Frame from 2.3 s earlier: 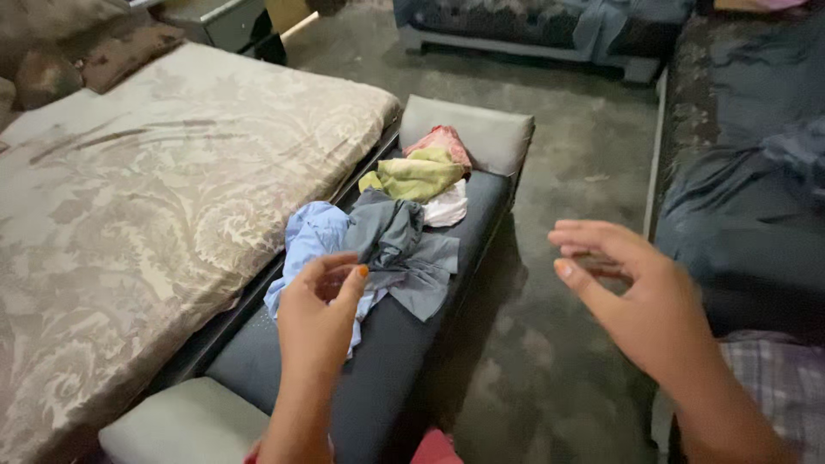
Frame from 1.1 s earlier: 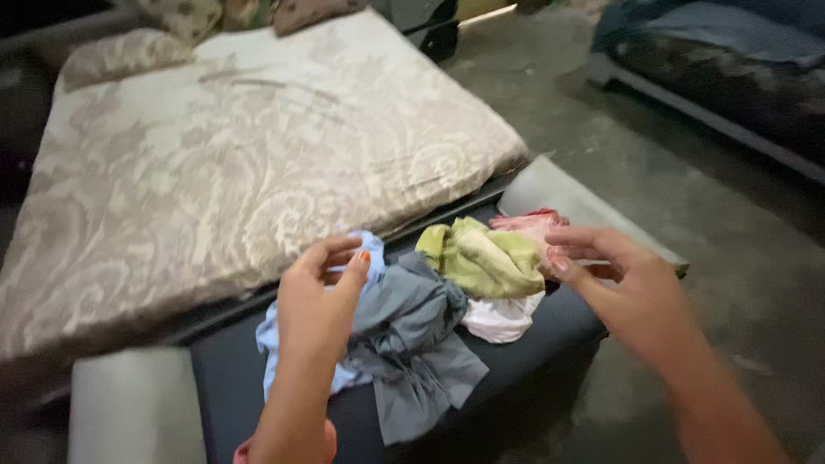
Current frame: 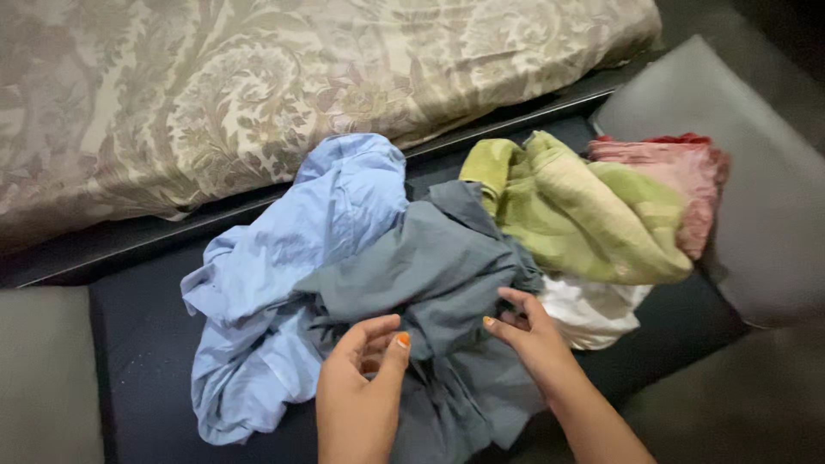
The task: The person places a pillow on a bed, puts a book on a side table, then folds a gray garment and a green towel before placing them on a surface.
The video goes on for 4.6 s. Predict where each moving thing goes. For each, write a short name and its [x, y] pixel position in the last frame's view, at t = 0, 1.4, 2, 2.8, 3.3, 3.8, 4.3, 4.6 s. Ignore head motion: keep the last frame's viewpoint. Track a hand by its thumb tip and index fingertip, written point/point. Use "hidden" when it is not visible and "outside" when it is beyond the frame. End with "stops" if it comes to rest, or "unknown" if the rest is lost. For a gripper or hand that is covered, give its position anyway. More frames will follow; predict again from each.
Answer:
gray garment: [436, 303] [428, 351] [257, 354] [259, 333] [287, 328] [293, 329] [299, 324] [296, 322]
left hand: [404, 339]/[396, 322] [367, 359]/[360, 332] [39, 409]/[28, 389] [185, 417]/[150, 379] [182, 440]/[155, 403] [137, 406]/[129, 401] [199, 408]/[175, 393] [61, 370]/[88, 358]
right hand: [489, 323]/[501, 294] [464, 342]/[438, 269] [389, 294]/[386, 264] [382, 324]/[414, 272] [408, 357]/[434, 287] [444, 320]/[450, 297] [427, 279]/[428, 272] [455, 249]/[465, 240]

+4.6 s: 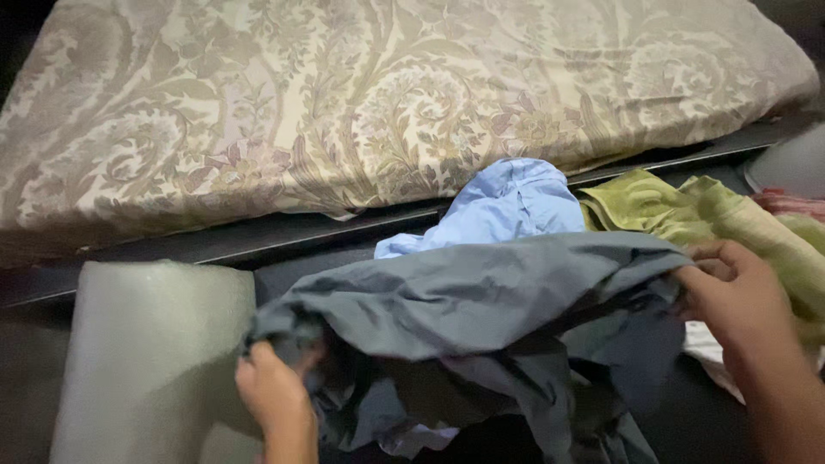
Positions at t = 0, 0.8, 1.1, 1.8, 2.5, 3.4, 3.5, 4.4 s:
gray garment: [477, 322] [440, 333] [440, 340] [418, 343] [437, 320] [434, 321] [434, 321] [532, 285]
left hand: [260, 340]/[269, 331] [336, 410]/[285, 390] [336, 406]/[304, 388] [208, 379]/[198, 370] [197, 322]/[147, 286] [486, 348]/[471, 326] [522, 343]/[504, 331] [549, 274]/[541, 260]
right hand: [674, 266]/[678, 258] [574, 421]/[596, 355] [539, 455]/[583, 360] [663, 356]/[657, 330] [651, 282]/[653, 267] [630, 392]/[611, 368] [628, 398]/[609, 371] [701, 299]/[693, 293]

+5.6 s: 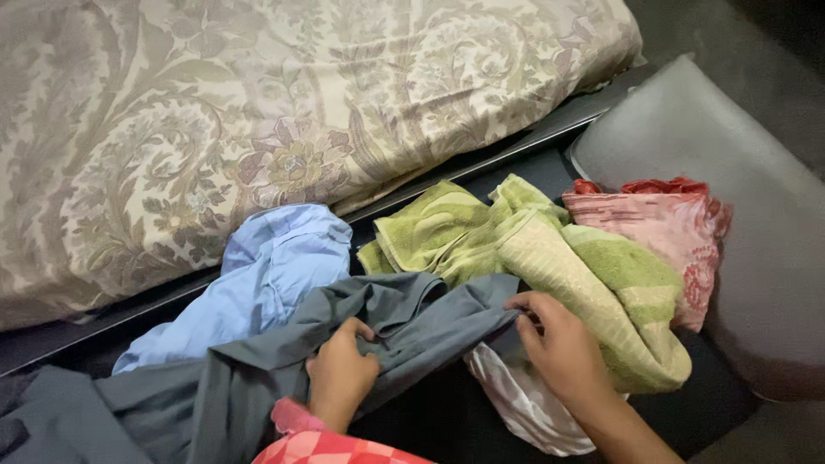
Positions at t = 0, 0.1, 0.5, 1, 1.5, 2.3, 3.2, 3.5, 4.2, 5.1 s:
gray garment: [303, 361] [298, 360] [315, 341] [295, 391] [203, 433] outside outside [51, 449] [272, 378] outside
left hand: [364, 353]/[370, 338] [373, 350]/[364, 328] [363, 335]/[334, 335] [292, 347]/[296, 352] [201, 360]/[226, 329] outside outside [49, 454]/outside outside unknown
right hand: [520, 321]/[514, 305] [523, 316]/[516, 299] [544, 316]/[539, 290] [539, 370]/[532, 345] [533, 394]/[523, 360] outside unknown

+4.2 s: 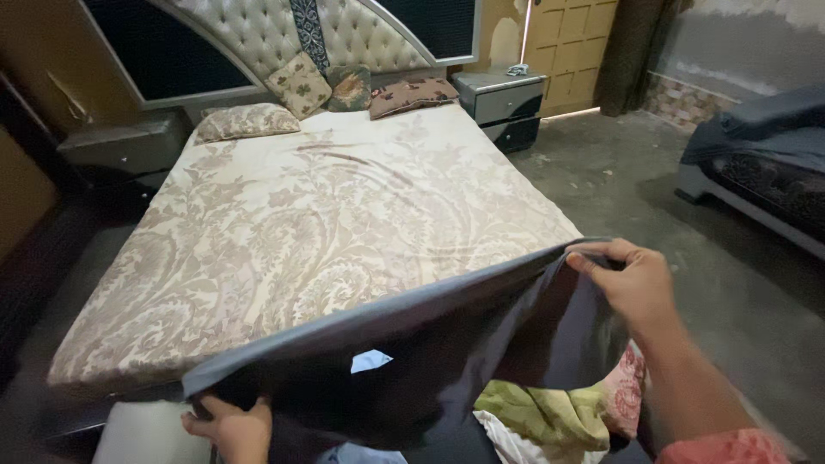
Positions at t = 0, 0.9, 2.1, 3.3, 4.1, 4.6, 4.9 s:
gray garment: [419, 354] [400, 326] [363, 270] [399, 322] [358, 359] [339, 354] [338, 355]
left hand: [267, 396]/[190, 398] [177, 377]/[118, 354] [188, 224]/[165, 232] [270, 376]/[260, 378] [309, 456]/[299, 449] [297, 452]/[299, 452] [288, 412]/[295, 413]
right hand: [572, 262]/[574, 252] [621, 217]/[624, 210] [530, 225]/[541, 219] [618, 310]/[612, 299] [480, 339]/[479, 327] [397, 321]/[392, 312] [317, 313]/[294, 289]

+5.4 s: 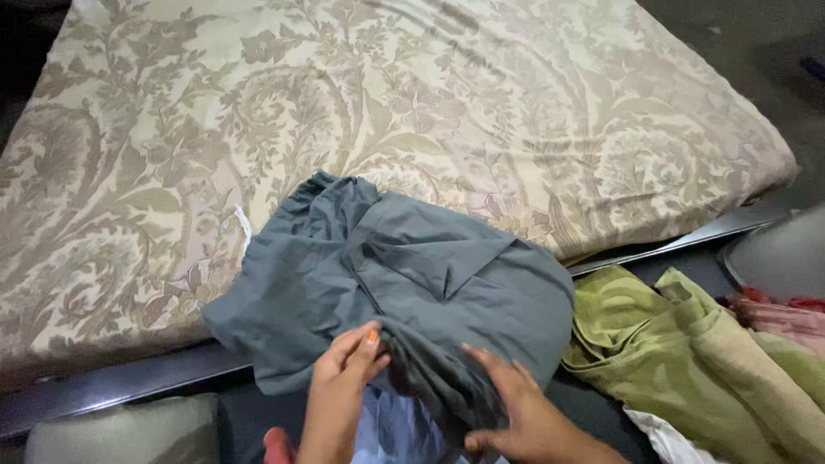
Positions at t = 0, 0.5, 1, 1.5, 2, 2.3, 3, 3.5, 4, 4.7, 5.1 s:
gray garment: [393, 290] [406, 273] [395, 282] [398, 283] [407, 261] [407, 269] [451, 302] [539, 352] [469, 316] [450, 312] [422, 286]
left hand: [366, 336]/[377, 326] [408, 275]/[417, 262] [361, 298]/[360, 282] [306, 328]/[293, 321] [333, 211]/[311, 189] [329, 270]/[330, 254] [430, 387]/[377, 340] [484, 428]/[446, 370] [510, 413]/[498, 354] [426, 354]/[423, 324] [449, 388]/[397, 321]
right hand: [469, 445]/[470, 346] [500, 411]/[483, 335] [561, 299]/[558, 305] [565, 302]/[559, 309] [560, 301]/[553, 311] [552, 311]/[551, 326] [608, 339]/[586, 331] [690, 394]/[694, 350] [494, 342]/[523, 289] [515, 339]/[566, 331] [442, 281]/[489, 252]

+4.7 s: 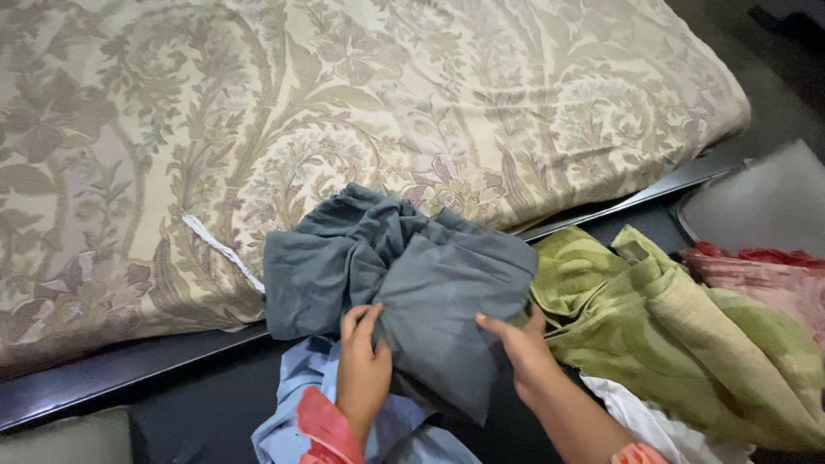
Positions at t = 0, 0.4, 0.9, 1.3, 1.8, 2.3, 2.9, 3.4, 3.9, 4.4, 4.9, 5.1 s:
gray garment: [406, 290] [372, 263] [358, 259] [491, 300] outside outside hidden hidden hidden hidden hidden hidden
left hand: [380, 340]/[376, 306] [408, 374]/[346, 304] [315, 297]/[333, 287] [443, 351]/[444, 325] outside outside unknown
right hand: [479, 317]/[532, 303] [393, 259]/[450, 221] [417, 288]/[450, 255] [578, 290]/[516, 282] outside unknown

